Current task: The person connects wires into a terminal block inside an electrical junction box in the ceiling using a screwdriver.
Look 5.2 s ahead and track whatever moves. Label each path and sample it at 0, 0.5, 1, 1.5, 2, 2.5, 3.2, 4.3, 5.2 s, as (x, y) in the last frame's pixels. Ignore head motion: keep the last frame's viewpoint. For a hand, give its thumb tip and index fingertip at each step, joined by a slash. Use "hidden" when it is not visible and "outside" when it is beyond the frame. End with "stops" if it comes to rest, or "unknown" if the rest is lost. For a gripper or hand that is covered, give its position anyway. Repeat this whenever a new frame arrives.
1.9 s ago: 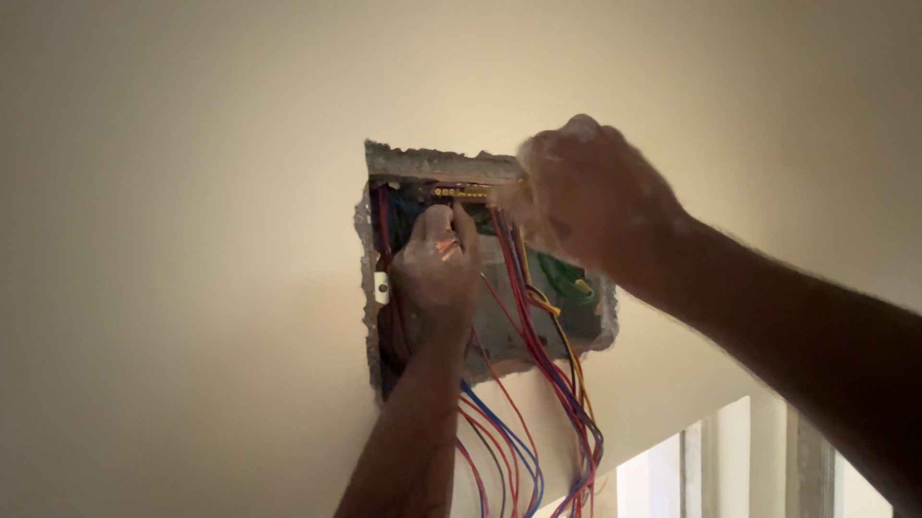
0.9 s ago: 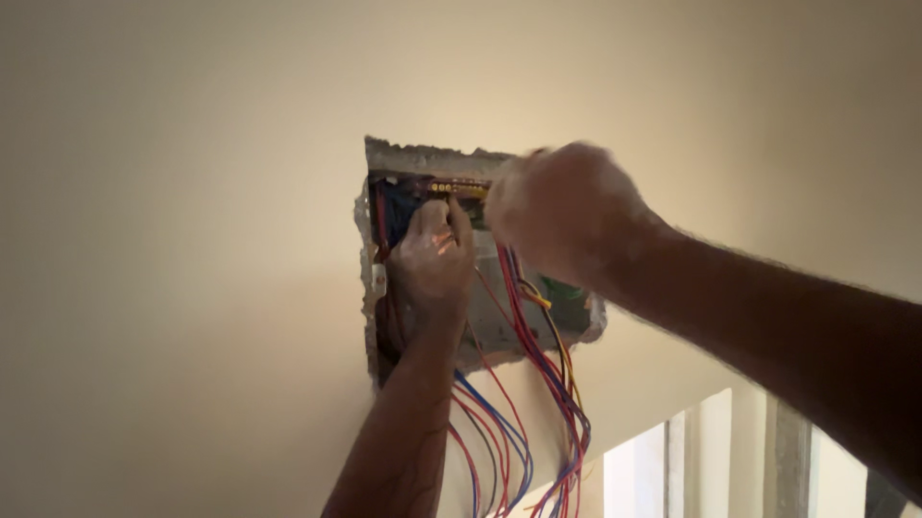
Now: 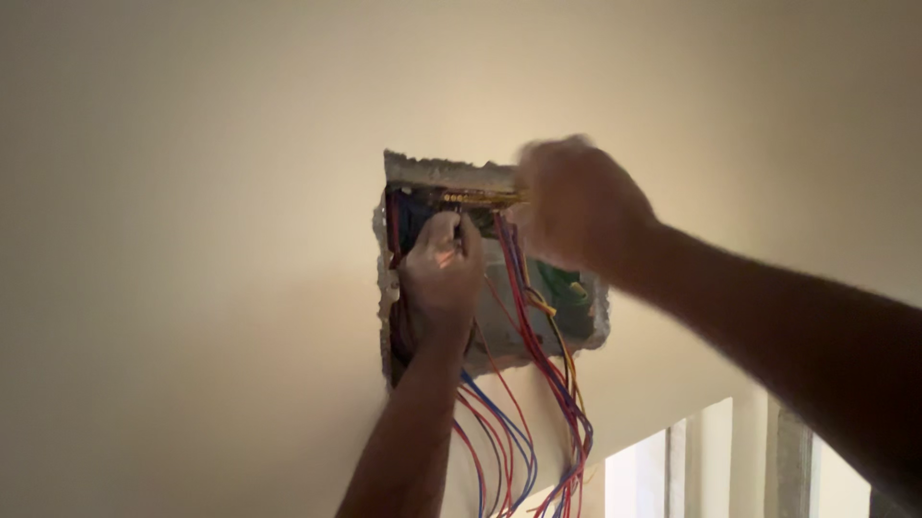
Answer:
yellow screwdriver: (504, 197) (501, 195) (494, 194) (483, 201) (485, 203) (533, 206) (512, 283) (516, 285) (521, 268)
black wires with stripped copper ends: (455, 242) (460, 248) (458, 260) (453, 254) (456, 251) (443, 261) (454, 263) stops
left hand: (463, 217)/(456, 227) (465, 223)/(456, 229) (470, 230)/(468, 230) (480, 243)/(485, 238) (484, 240)/(478, 234) (477, 244)/(474, 244) (490, 252)/(493, 248) stops
right hand: (524, 211)/(539, 198) (514, 204)/(550, 218) (544, 219)/(571, 213) (525, 201)/(503, 173) (535, 222)/(549, 213) (550, 218)/(578, 221) (518, 257)/(517, 240) (510, 282)/(518, 241) (503, 258)/(518, 253)

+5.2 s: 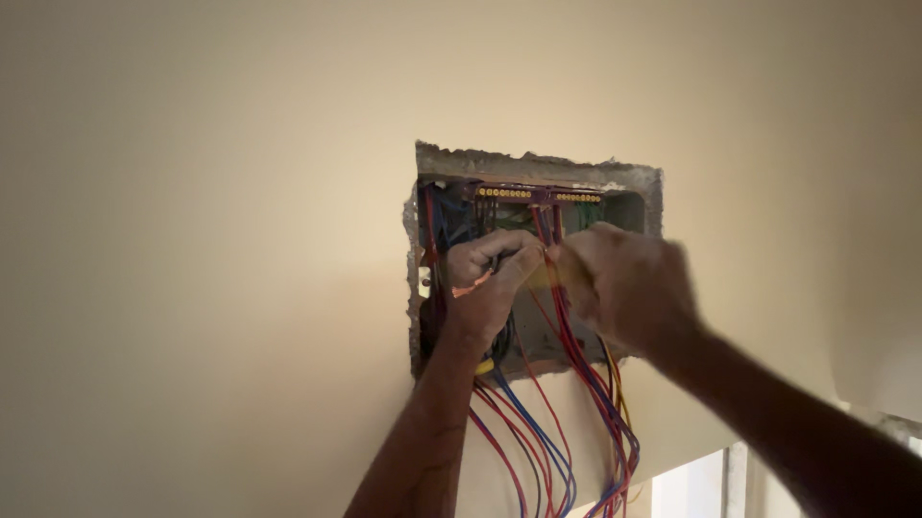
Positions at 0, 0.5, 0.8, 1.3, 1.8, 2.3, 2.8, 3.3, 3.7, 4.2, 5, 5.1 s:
yellow screwdriver: (571, 270) (577, 223) (589, 217) (598, 221) (574, 182) (622, 304) (601, 215) (578, 197) (577, 195) (542, 195) (555, 186) (560, 178)
black wires with stripped copper ends: (498, 260) (495, 258) (494, 263) (488, 263) (489, 266) (487, 260) (496, 251) (500, 244) stops
left hand: (536, 247)/(539, 250) (533, 245)/(532, 241) (529, 249)/(536, 248) (523, 243)/(530, 242) (529, 240)/(532, 240) (496, 227)/(493, 229) (498, 227)/(494, 237) (506, 220)/(501, 228) stops
right hand: (551, 259)/(568, 254) (551, 245)/(566, 252) (549, 229)/(549, 237) (541, 227)/(533, 243) (532, 204)/(530, 213) (631, 327)/(623, 328) (595, 234)/(614, 218) (568, 218)/(593, 196) (564, 212)/(587, 211) (585, 210)/(598, 200) (550, 187)/(572, 187) (548, 183)/(570, 178)

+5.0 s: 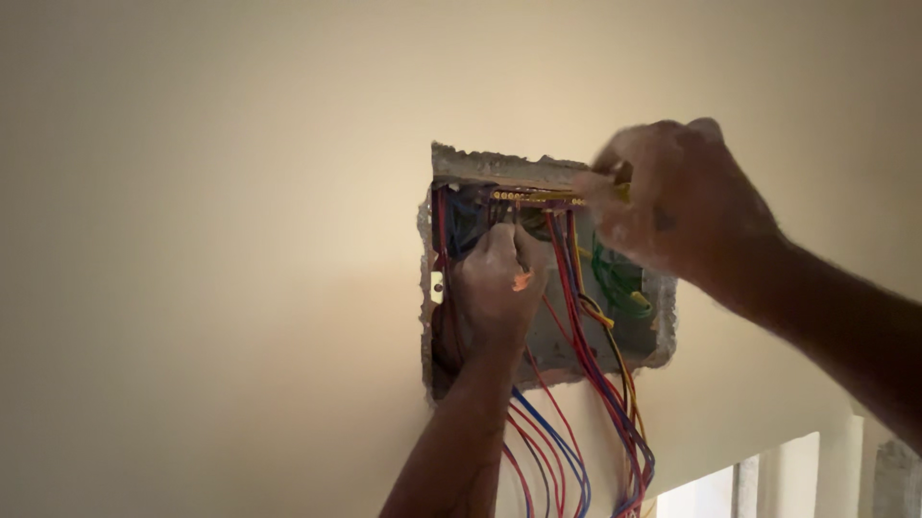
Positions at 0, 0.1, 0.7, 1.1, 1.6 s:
right hand: (578, 193)/(598, 193) (576, 189)/(596, 185) (578, 196)/(597, 190) (598, 201)/(609, 197) (585, 208)/(612, 203)

